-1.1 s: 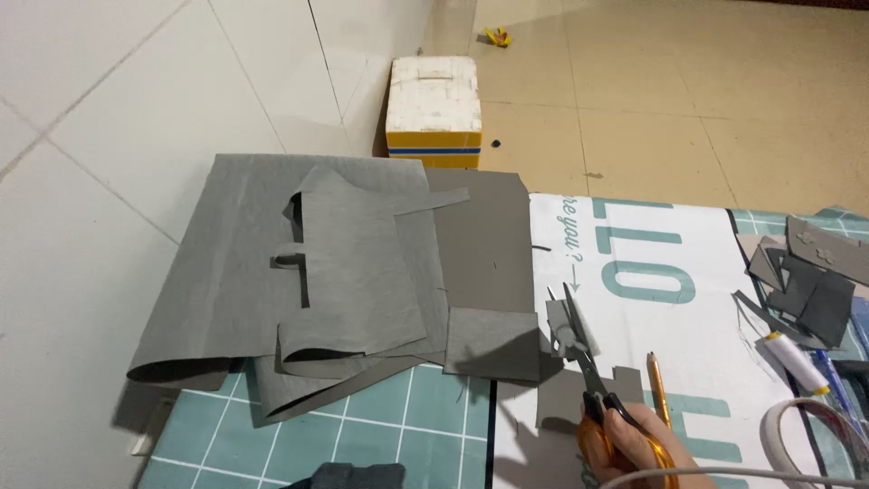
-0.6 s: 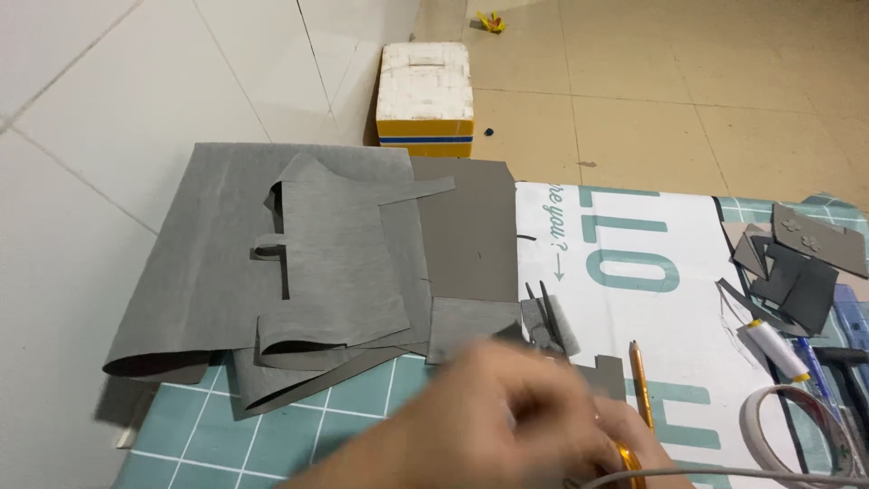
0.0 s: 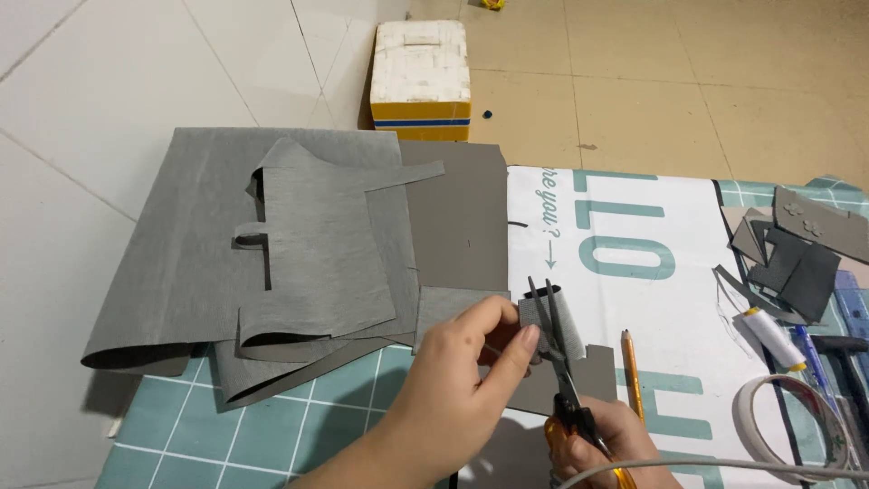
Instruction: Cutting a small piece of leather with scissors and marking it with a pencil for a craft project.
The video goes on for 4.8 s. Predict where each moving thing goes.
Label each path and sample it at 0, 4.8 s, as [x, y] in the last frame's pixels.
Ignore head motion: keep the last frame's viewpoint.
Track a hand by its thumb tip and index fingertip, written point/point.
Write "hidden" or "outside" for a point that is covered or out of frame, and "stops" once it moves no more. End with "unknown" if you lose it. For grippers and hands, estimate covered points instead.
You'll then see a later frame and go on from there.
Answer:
orange-handled scissors: [562, 369] [573, 346]
small grey and black leather piece: [549, 326] [548, 299]
left hand: [532, 340]/[531, 353] outside
right hand: [565, 437]/[562, 446] [588, 378]/[575, 411]

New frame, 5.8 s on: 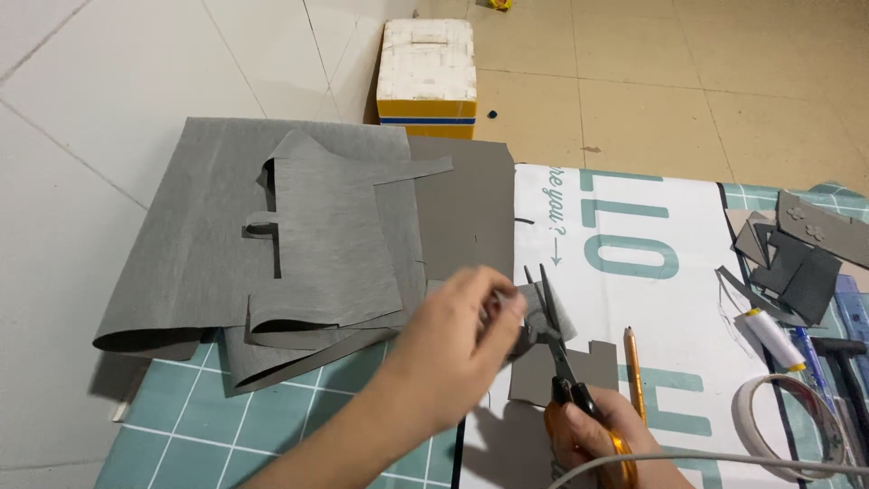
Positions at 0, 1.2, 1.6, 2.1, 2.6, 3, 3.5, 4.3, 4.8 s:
orange-handled scissors: [559, 356] [547, 374] [547, 376] [551, 371] [552, 390] [554, 398] [550, 386] [552, 378] [564, 382]
small grey and black leather piece: [543, 314] [535, 331] [535, 333] [536, 326] [535, 339] [540, 347] [543, 340] [545, 336] [548, 335]
left hand: [525, 315]/[514, 331] [515, 343]/[513, 350] [512, 338]/[512, 346] [513, 342]/[519, 346] [514, 345]/[515, 358] [520, 353]/[517, 366] [516, 349]/[514, 357] [521, 355]/[521, 355] [524, 351]/[525, 357]
right hand: [566, 410]/[562, 435] [551, 429]/[558, 446] [552, 430]/[558, 450] [558, 422]/[559, 440] [561, 429]/[544, 425] [553, 428]/[545, 433] [558, 438]/[558, 447] [569, 436]/[551, 426] [579, 440]/[557, 409]

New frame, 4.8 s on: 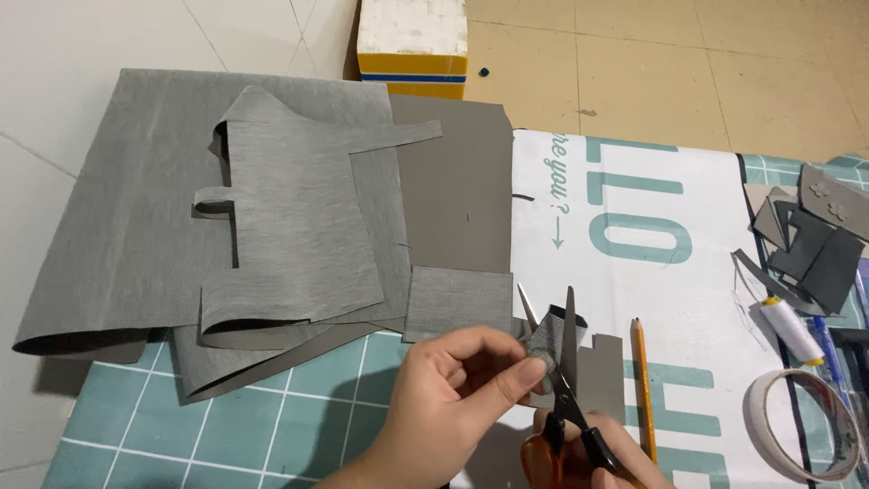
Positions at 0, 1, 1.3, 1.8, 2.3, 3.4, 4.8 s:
small grey and black leather piece: [551, 345] [554, 352] [554, 350] [548, 352] [546, 356] [544, 366] [541, 369]
left hand: [529, 375]/[530, 381] [525, 376]/[526, 378] [520, 374]/[521, 380] [522, 373]/[525, 367] [521, 372]/[518, 375] [519, 373]/[512, 377] [522, 373]/[511, 382]
right hand: [580, 459]/[553, 419] [566, 468]/[557, 471] [565, 467]/[565, 472] [559, 459]/[563, 469] [561, 467]/[559, 476] [563, 467]/[551, 466] [561, 463]/[562, 474]

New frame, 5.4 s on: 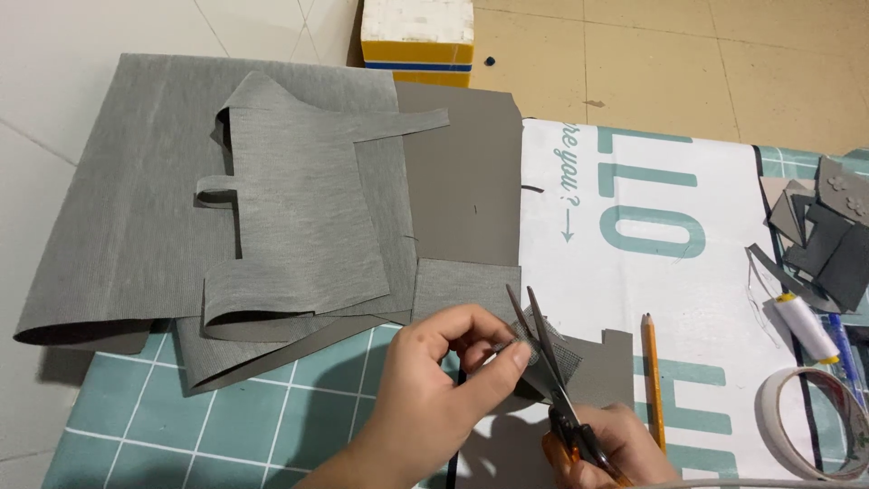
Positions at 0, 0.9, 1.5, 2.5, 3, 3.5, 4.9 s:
orange-handled scissors: [558, 390] [555, 390] [554, 390] [671, 337] [663, 357] [670, 346] [683, 326]
small grey and black leather piece: [545, 364] [537, 364] [510, 393] [547, 399] [525, 420] [520, 419] [533, 414]
left hand: [519, 360]/[511, 367] [513, 348]/[506, 358] [511, 349]/[505, 358] [562, 420]/[575, 414] [570, 442]/[577, 427] [543, 378]/[550, 372] [530, 365]/[557, 386]
right hand: [567, 459]/[567, 469] [552, 456]/[574, 468] [565, 459]/[574, 473] [593, 404]/[587, 394] [593, 420]/[587, 410] [593, 402]/[586, 384] [609, 389]/[598, 391]

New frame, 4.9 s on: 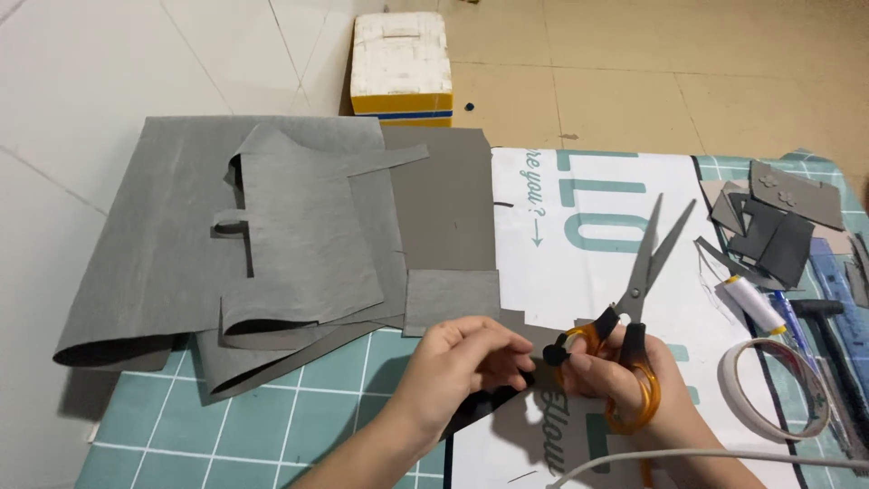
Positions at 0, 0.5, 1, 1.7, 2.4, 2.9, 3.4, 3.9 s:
orange-handled scissors: [634, 296] [606, 314] [596, 337] [550, 370] [539, 372] stops
small grey and black leather piece: [513, 383] [521, 383] [516, 366] [498, 366] stops
left hand: [503, 336]/[528, 353] [528, 371]/[537, 370] [518, 361]/[523, 357] [498, 343]/[500, 338] [507, 358]/[507, 352] [502, 347]/[505, 343] stops
right hand: [579, 358]/[571, 362] [561, 379]/[558, 382] [562, 390]/[564, 388] [537, 431]/[560, 425] [537, 428]/[554, 436] [533, 442]/[555, 442] [532, 436]/[550, 439] [535, 433]/[560, 441]

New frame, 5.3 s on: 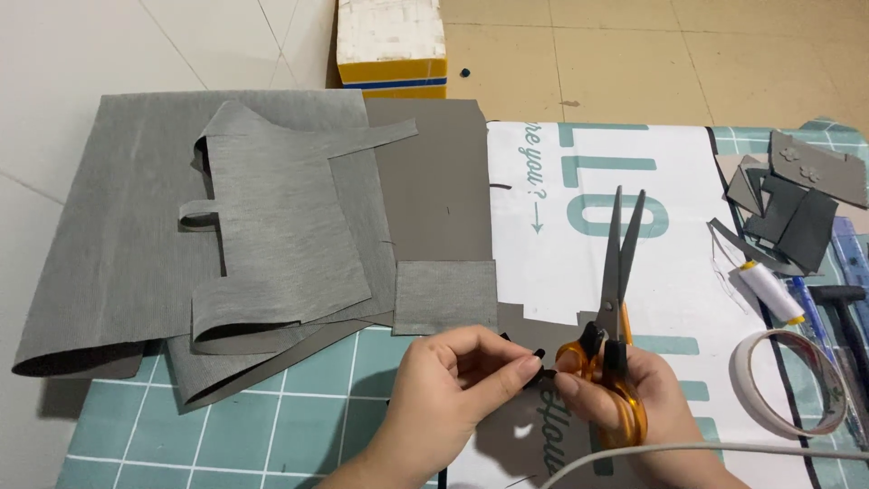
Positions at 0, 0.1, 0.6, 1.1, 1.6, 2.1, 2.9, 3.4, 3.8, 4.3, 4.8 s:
orange-handled scissors: [610, 310] [610, 310] [622, 300] [614, 299] [562, 355] [542, 376] [541, 371] [542, 371] [569, 335] [544, 373] [538, 381]
small grey and black leather piece: [527, 375] [527, 377] [524, 372] [524, 375] [501, 379] [498, 376] [500, 376] [500, 375] [499, 380] [502, 383] [508, 380]
left hand: [530, 370]/[531, 370] [521, 358]/[534, 359] [508, 353]/[535, 353] [509, 359]/[535, 363] [499, 344]/[507, 345] [494, 348]/[501, 339] [502, 349]/[504, 345] [497, 346]/[503, 340] [493, 345]/[500, 340] [501, 362]/[506, 360] [503, 371]/[497, 370]
right hand: [561, 381]/[559, 371] [562, 382]/[561, 374] [570, 369]/[568, 367] [570, 375]/[566, 369] [541, 420]/[562, 419] [546, 449]/[547, 439] [541, 449]/[557, 448] [554, 450]/[560, 446] [558, 416]/[566, 418] [575, 455]/[558, 401] [550, 466]/[560, 463]

